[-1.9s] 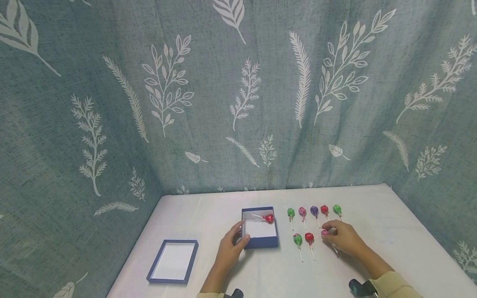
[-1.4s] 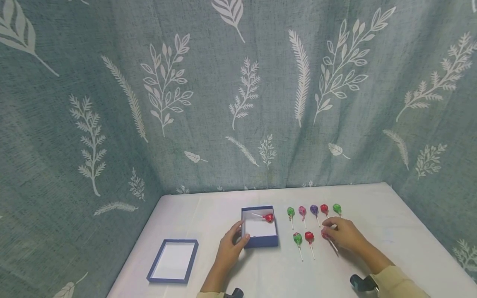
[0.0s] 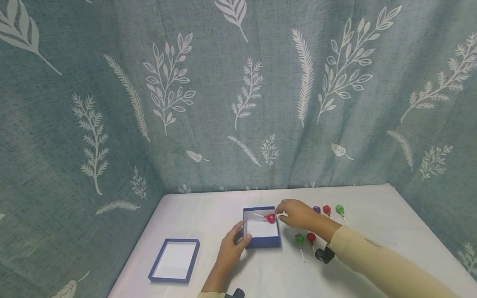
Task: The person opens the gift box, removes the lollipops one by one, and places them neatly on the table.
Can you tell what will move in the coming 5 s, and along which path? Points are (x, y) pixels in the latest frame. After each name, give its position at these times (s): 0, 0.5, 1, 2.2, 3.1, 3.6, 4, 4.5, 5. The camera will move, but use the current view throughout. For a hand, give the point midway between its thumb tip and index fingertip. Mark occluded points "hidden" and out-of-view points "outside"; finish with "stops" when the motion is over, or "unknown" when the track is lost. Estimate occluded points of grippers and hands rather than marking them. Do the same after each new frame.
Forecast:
red lollipop: (270, 219) (270, 219) (263, 218) (263, 223) (257, 219) (260, 218) (262, 217) (265, 216) (274, 218)
right hand: (271, 216) (258, 219) (256, 220) (257, 221) (253, 221) (252, 216) (252, 210) (255, 211) (263, 211)

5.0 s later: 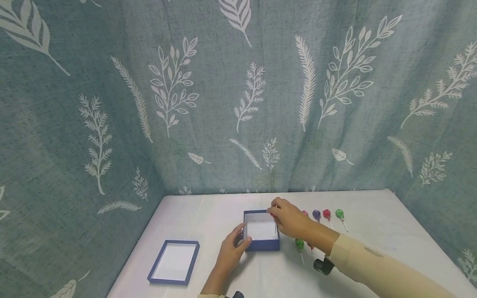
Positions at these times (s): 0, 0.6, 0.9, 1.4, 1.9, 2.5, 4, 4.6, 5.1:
red lollipop: (275, 220) (288, 214) (299, 214) (317, 217) (337, 231) (340, 241) stops
right hand: (264, 213) (279, 212) (290, 213) (307, 216) (326, 228) (330, 238) (333, 232) stops

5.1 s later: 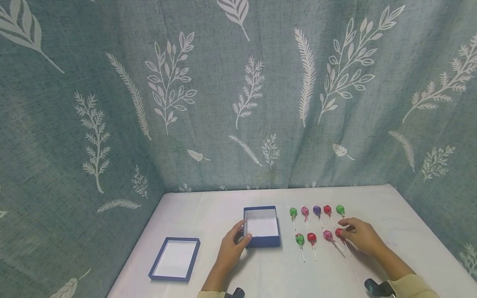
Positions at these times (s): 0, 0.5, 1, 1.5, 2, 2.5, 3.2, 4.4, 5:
right hand: (332, 228) (323, 228) (318, 231) (312, 235) (314, 233) (312, 227) (286, 219) (244, 232) (246, 236)

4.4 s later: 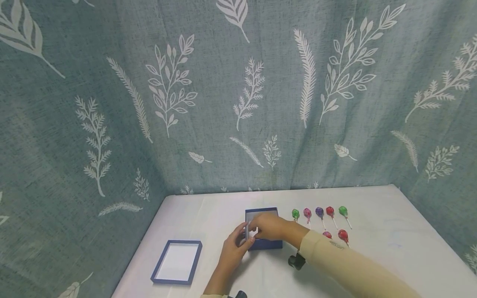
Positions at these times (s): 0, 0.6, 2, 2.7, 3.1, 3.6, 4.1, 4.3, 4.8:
purple lollipop: hidden hidden hidden (265, 220) (274, 219) (287, 222) (297, 225) (302, 225) (313, 225)
right hand: (246, 234) (248, 239) (249, 236) (256, 221) (262, 218) (276, 222) (286, 225) (291, 224) (302, 224)

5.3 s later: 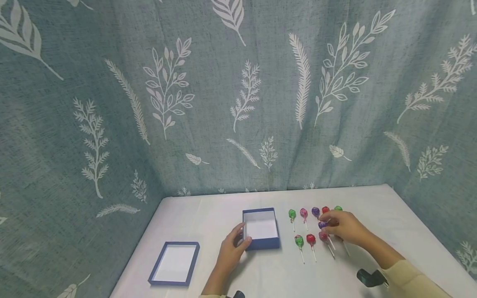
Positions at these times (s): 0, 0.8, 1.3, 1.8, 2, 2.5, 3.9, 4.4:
purple lollipop: (323, 226) (341, 231) (350, 233) (354, 235) stops
right hand: (313, 225) (332, 229) (340, 231) (344, 233) (344, 232) (345, 233) (344, 237) (344, 231)

